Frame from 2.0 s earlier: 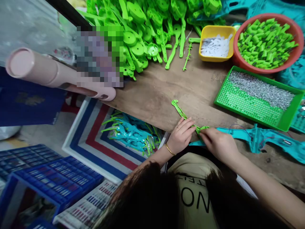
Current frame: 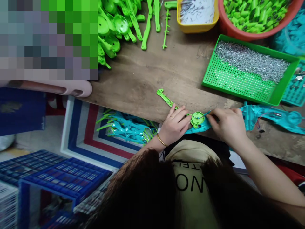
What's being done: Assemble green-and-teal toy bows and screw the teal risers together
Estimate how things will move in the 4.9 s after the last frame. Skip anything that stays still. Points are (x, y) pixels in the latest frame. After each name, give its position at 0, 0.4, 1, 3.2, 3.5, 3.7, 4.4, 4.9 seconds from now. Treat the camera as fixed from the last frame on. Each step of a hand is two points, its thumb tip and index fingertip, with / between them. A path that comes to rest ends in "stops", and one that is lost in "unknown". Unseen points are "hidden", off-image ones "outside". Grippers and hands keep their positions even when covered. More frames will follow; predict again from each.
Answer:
green bow limb half: (175, 107) (177, 108) (177, 107) (192, 108) (192, 108) (183, 100) (188, 104) (190, 107)
teal bow riser half: (249, 116) (249, 115) (255, 113) (264, 121) stops
translucent plastic blade insert: hidden hidden hidden hidden (213, 91) (191, 103) (183, 106) (189, 110)
left hand: (188, 123)/(193, 118) (214, 130)/(209, 117) (211, 129)/(210, 117) (174, 104)/(174, 100) (172, 94)/(175, 88) (171, 91)/(176, 85) (176, 93)/(175, 86) (176, 89)/(174, 85)
right hand: (209, 116)/(211, 118) (209, 115)/(211, 118) (216, 113)/(218, 116) unknown

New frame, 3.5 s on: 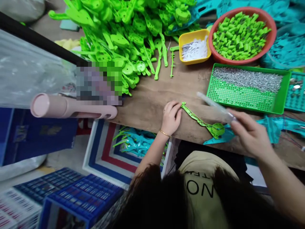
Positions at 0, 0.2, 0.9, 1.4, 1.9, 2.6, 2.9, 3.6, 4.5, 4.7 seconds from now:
green bow limb half: (199, 121) (191, 114) (195, 118) (198, 120) (199, 120) (184, 103) (195, 117) hidden hidden hidden
translucent plastic blade insert: (215, 107) (198, 118) (191, 120) (197, 123) (197, 124) (197, 124) (197, 124) (198, 126) stops
green bow limb cover: (159, 62) (159, 62) (159, 62) (159, 62) (157, 58) (195, 117) (200, 116) (201, 122) stops
left hand: (181, 110)/(182, 105) (180, 108)/(183, 103) (184, 109)/(182, 103) (183, 106)/(181, 103) (152, 81)/(150, 80) (177, 95)/(174, 95) (180, 106)/(181, 103) (185, 109)/(182, 104) stops
right hand: (231, 122)/(226, 110) (207, 133)/(204, 122) (202, 134)/(197, 124) (211, 134)/(215, 123) (211, 133)/(213, 123) (210, 136)/(211, 123) (213, 133)/(214, 120) (215, 138)/(213, 126) (215, 138)/(213, 127) (211, 137)/(212, 126)

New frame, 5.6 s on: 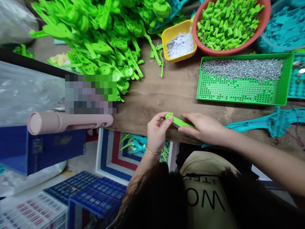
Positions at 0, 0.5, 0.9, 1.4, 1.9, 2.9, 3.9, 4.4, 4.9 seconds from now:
green bow limb half: hidden (184, 132) (182, 136) (180, 139) (179, 141) hidden hidden hidden hidden
teal bow riser half: (277, 121) (273, 124) (274, 122) (277, 124) (269, 130) (287, 118) (241, 131) (237, 128) (255, 124)
translucent plastic blade insert: (189, 134) (187, 136) hidden hidden hidden (170, 130) (170, 118) stops
green bow limb cover: (183, 124) (184, 129) (182, 133) (180, 135) (178, 138) (168, 123) (177, 114) stops
left hand: (173, 118)/(171, 115) (179, 129)/(175, 119) (199, 137)/(195, 133) (206, 142)/(202, 134) (193, 144)/(192, 137) (213, 141)/(206, 136) (216, 132)/(219, 126) (218, 130)/(219, 124) outside
right hand: (180, 128)/(183, 124) (198, 137)/(196, 133) (198, 140)/(198, 138) (206, 141)/(206, 139) (199, 139)/(197, 138) (205, 141)/(205, 127) outside unknown

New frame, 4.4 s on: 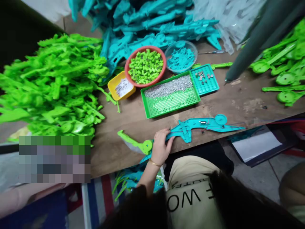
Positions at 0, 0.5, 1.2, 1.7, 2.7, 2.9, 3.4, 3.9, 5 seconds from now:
green bow limb half: (220, 66) (220, 66) (232, 102) (232, 105) (235, 98) (235, 98) (235, 98) (235, 95) (233, 96)
thin red wire with LED: hidden hidden (252, 134) (251, 127) (251, 101) (250, 99) (249, 97) (241, 93) (235, 94)
left hand: (172, 138)/(171, 133) (258, 87)/(255, 87) (228, 120)/(227, 121) (225, 126)/(228, 120) (236, 108)/(239, 108) (237, 107)/(239, 107) (240, 104)/(239, 107) (235, 100)/(237, 99) (233, 104)/(233, 103)

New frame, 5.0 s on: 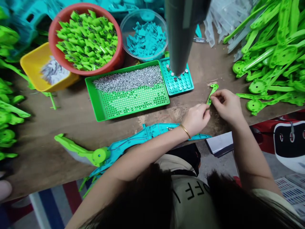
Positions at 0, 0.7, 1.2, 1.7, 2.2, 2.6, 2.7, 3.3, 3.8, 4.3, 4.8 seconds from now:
green bow limb half: (209, 102) (210, 101) (206, 110) (206, 107) (205, 108) (204, 110) stops
thin red wire with LED: (209, 104) (209, 105) (205, 111) (206, 111) (203, 114) (202, 115) (202, 115) (203, 115) (201, 116) stops
left hand: (207, 111)/(209, 109) (207, 109)/(207, 112) (201, 112)/(205, 111) (204, 113)/(205, 114) (201, 114)/(204, 115) (201, 116)/(202, 117) (201, 117)/(202, 117) (200, 116)/(202, 117) (199, 117)/(200, 117) (199, 123)/(198, 120) (198, 124)/(199, 122)
right hand: (212, 98)/(211, 98) (213, 110)/(209, 99) (208, 111)/(206, 109) (210, 117)/(207, 111) (206, 118)/(204, 116) (204, 119)/(203, 118) (204, 119)/(203, 118) (206, 118)/(204, 115) (203, 118)/(202, 118) (202, 119)/(203, 121) (202, 118)/(203, 121)

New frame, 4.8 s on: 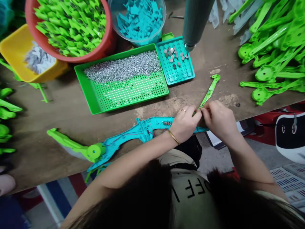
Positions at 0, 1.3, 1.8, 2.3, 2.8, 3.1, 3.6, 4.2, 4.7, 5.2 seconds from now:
left hand: (199, 116)/(199, 113) (199, 117)/(199, 118) (198, 118)/(198, 119) (197, 117)/(196, 120) (195, 116)/(204, 108) (195, 116)/(205, 106) (195, 115)/(206, 105) (195, 115)/(204, 107) stops
right hand: (203, 109)/(204, 112) (203, 113)/(201, 111) (200, 110)/(198, 106) (203, 111)/(202, 103) (208, 105)/(205, 104) (209, 103)/(206, 100) (210, 105)/(206, 102) (210, 104)/(206, 101) (210, 103)/(207, 98) (210, 100)/(208, 96)

